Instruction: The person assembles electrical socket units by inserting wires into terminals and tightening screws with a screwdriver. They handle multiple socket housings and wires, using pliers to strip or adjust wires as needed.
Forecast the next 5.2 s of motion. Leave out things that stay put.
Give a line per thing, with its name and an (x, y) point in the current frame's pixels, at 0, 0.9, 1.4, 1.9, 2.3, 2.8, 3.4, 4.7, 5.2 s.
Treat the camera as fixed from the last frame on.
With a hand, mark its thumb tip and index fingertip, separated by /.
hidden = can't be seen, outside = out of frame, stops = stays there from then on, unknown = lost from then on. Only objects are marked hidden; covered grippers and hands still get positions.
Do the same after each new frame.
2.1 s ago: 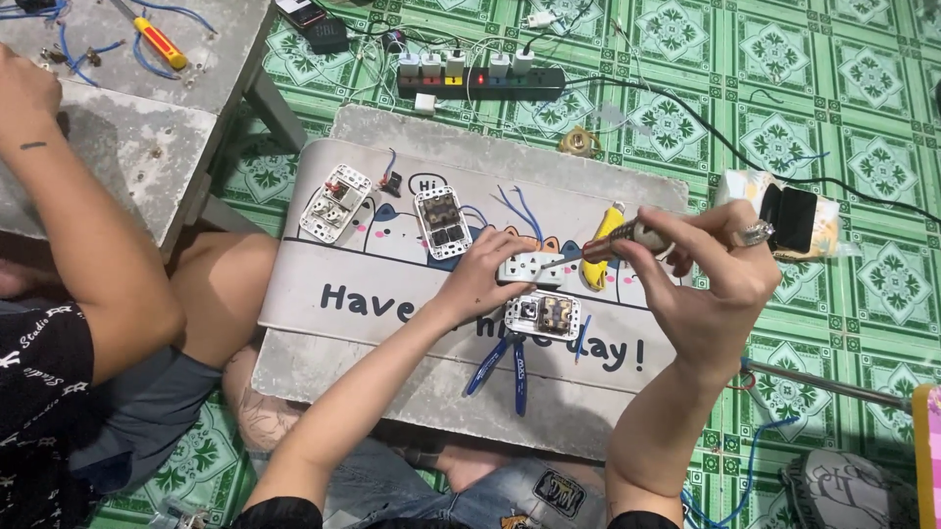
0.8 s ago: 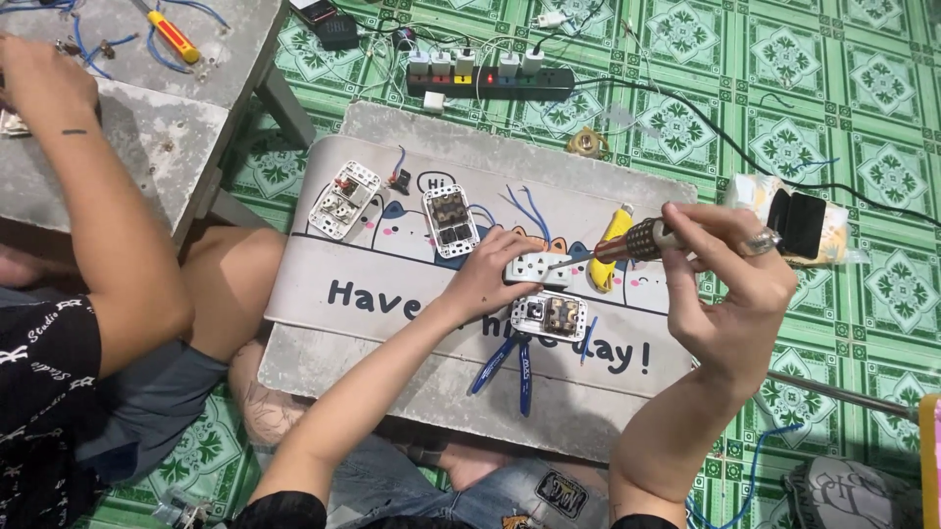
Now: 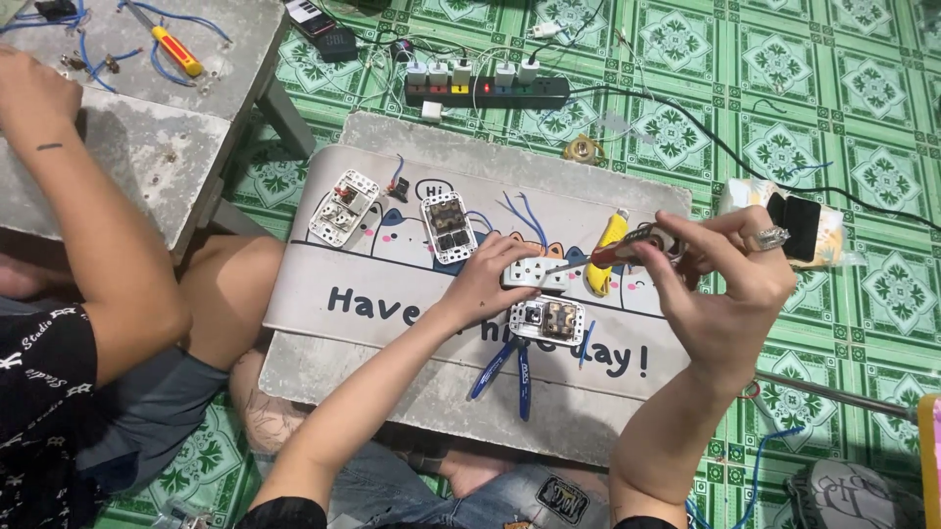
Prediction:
red-handled screwdriver: (612, 254) (602, 248) (601, 243) (589, 243) (587, 246) (587, 245) (581, 243) (580, 248) (575, 248)
right hand: (640, 249)/(663, 216) (631, 238)/(659, 188) (622, 229)/(652, 181) (617, 242)/(627, 197) (612, 222)/(634, 193) (629, 227)/(632, 204) (620, 235)/(626, 207) (614, 227)/(616, 214) (606, 231)/(614, 207)

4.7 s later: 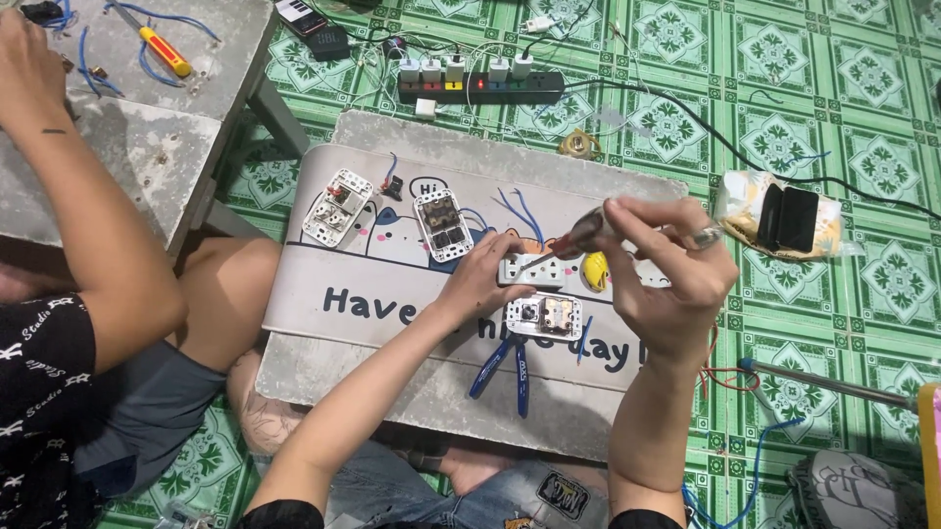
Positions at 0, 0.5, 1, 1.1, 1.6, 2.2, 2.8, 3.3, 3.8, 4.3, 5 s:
red-handled screwdriver: (570, 242) (566, 243) (564, 247) (556, 247) (556, 246) (558, 242) (561, 241) (564, 244) (571, 246) (563, 237) (542, 248)
right hand: (604, 221)/(605, 207) (596, 225)/(603, 200) (576, 234)/(596, 216) (571, 235)/(584, 215) (586, 224)/(587, 214) (593, 221)/(584, 213) (577, 230)/(579, 210) (581, 228)/(571, 207) (586, 228)/(586, 210) (584, 225)/(581, 206) (571, 236)/(575, 220)

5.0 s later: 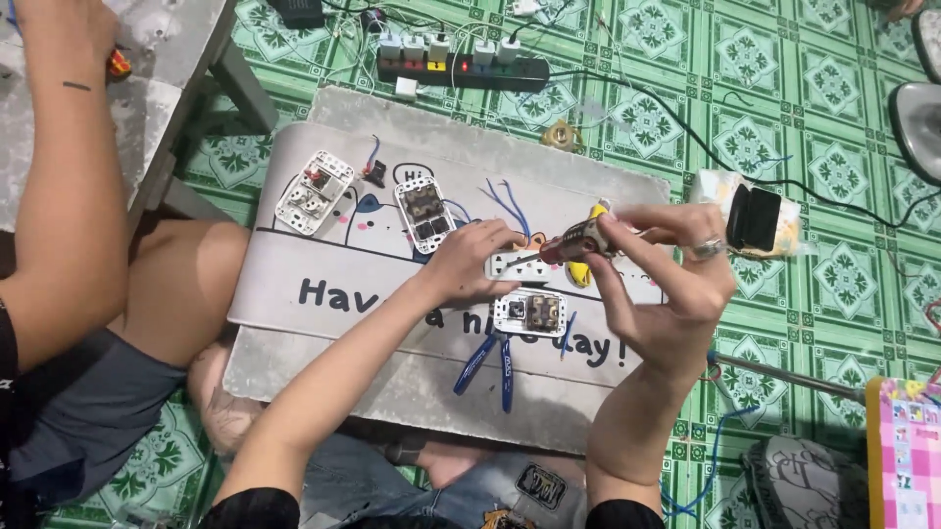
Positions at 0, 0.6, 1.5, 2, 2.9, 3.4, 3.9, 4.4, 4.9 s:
red-handled screwdriver: (559, 248) (569, 238) (568, 242) (560, 244) (558, 235) (615, 245) (605, 230) (597, 229) (590, 237)
right hand: (590, 237)/(598, 221) (588, 231)/(592, 223) (585, 237)/(590, 220) (569, 253)/(575, 224) (583, 227)/(593, 197) (676, 229)/(694, 199) (657, 206)/(665, 181) (641, 201)/(652, 178) (620, 220)/(630, 197)

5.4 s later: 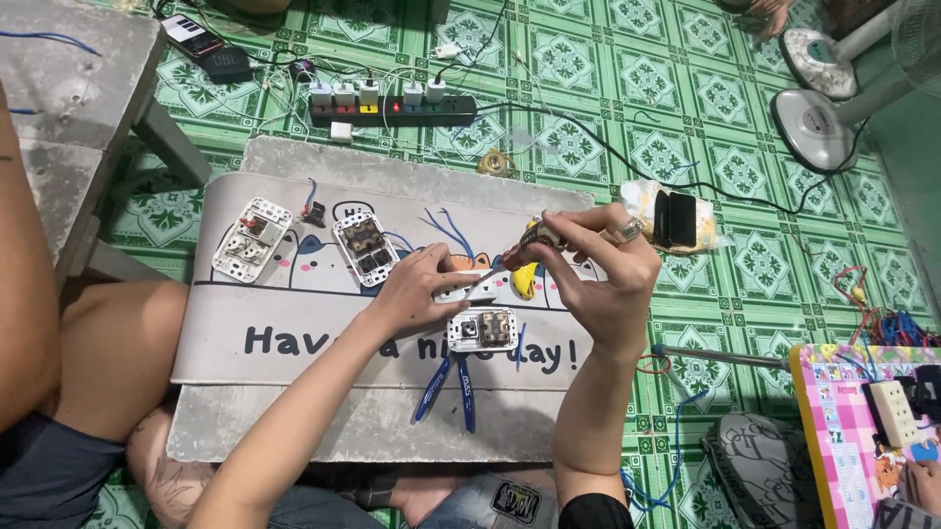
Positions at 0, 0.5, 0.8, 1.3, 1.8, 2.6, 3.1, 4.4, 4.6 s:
red-handled screwdriver: (516, 257) (515, 255) (513, 257) (515, 263) (514, 259) (514, 262) (511, 268) (581, 279) (541, 312)
left hand: (472, 302)/(474, 282) (472, 302)/(474, 282) (473, 303)/(475, 283) (472, 302)/(475, 281) (471, 302)/(474, 281) (470, 300)/(474, 280) (469, 302)/(472, 282) (466, 303)/(467, 262) (470, 298)/(470, 261)
right hand: (534, 238)/(542, 212) (548, 235)/(546, 213) (547, 236)/(542, 217) (537, 244)/(543, 227) (540, 243)/(538, 221) (542, 249)/(535, 228) (529, 253)/(539, 224) (624, 313)/(647, 309) (556, 356)/(567, 351)

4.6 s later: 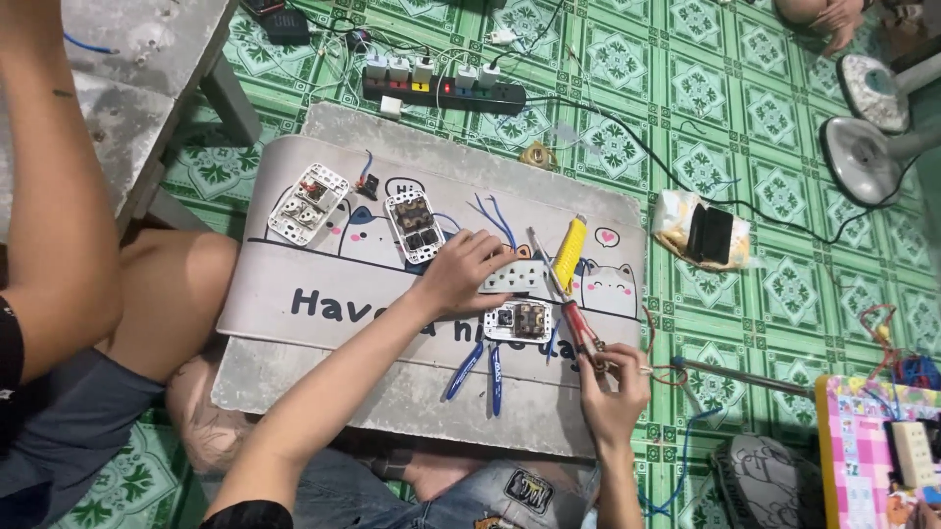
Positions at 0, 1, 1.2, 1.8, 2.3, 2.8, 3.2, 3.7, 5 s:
red-handled screwdriver: (573, 313) hidden hidden hidden hidden (550, 323) (550, 323) (550, 323) hidden
white multi-outlet socket with black back: (512, 278) (533, 283) (540, 278) (541, 274) (540, 274) (576, 264) (557, 276) (552, 272) (528, 282)
short blue wire: (447, 220) (483, 226) (493, 215) (495, 212) (496, 212) (504, 222) (478, 227) (488, 232) (472, 241)
left hand: (508, 289)/(514, 253) (479, 253)/(465, 215) (465, 232)/(467, 230) (461, 233)/(465, 234) (471, 233)/(469, 233) (464, 226)/(466, 235) (451, 218)/(452, 231) (459, 235)/(462, 238) (494, 280)/(490, 237)
right hand: (586, 358)/(598, 354) (539, 289)/(562, 278) (543, 288)/(567, 274) (543, 291)/(568, 271) (541, 292)/(568, 269) (572, 282)/(603, 263) (561, 294)/(580, 265) (554, 293)/(564, 259) (534, 294)/(539, 265)

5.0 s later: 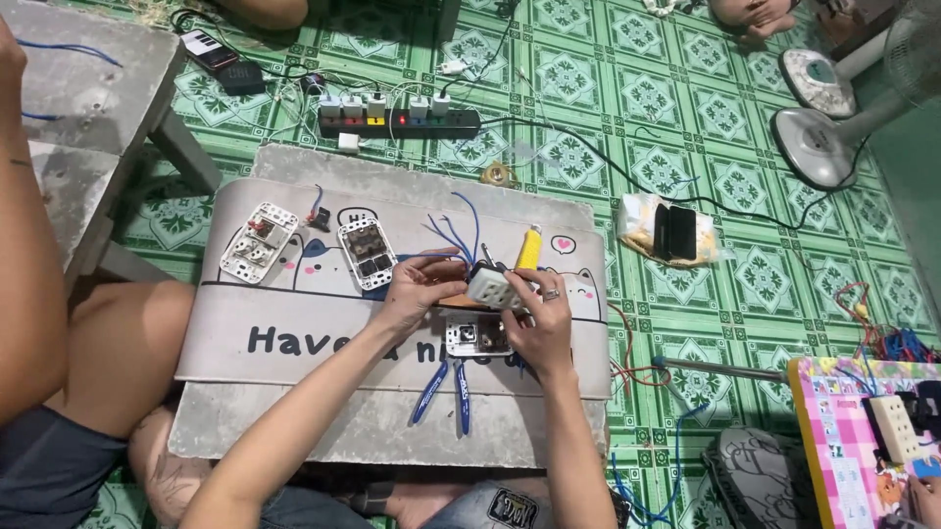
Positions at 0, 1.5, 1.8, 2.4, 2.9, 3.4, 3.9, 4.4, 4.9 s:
short blue wire: (440, 256) (426, 285) (427, 289) (432, 287) (430, 284) (435, 282) (431, 271) (427, 270) (425, 267)
left hand: (464, 290)/(455, 249) (467, 286)/(463, 263) (468, 291)/(465, 265) (469, 298)/(467, 259) (463, 282)/(463, 272) (467, 284)/(465, 253) (476, 292)/(467, 252) (472, 290)/(463, 255) (470, 285)/(457, 245)
right hand: (504, 300)/(503, 270) (484, 316)/(505, 275) (490, 314)/(506, 273) (493, 311)/(508, 274) (493, 315)/(504, 276) (496, 314)/(508, 272) (491, 312)/(509, 270) stops

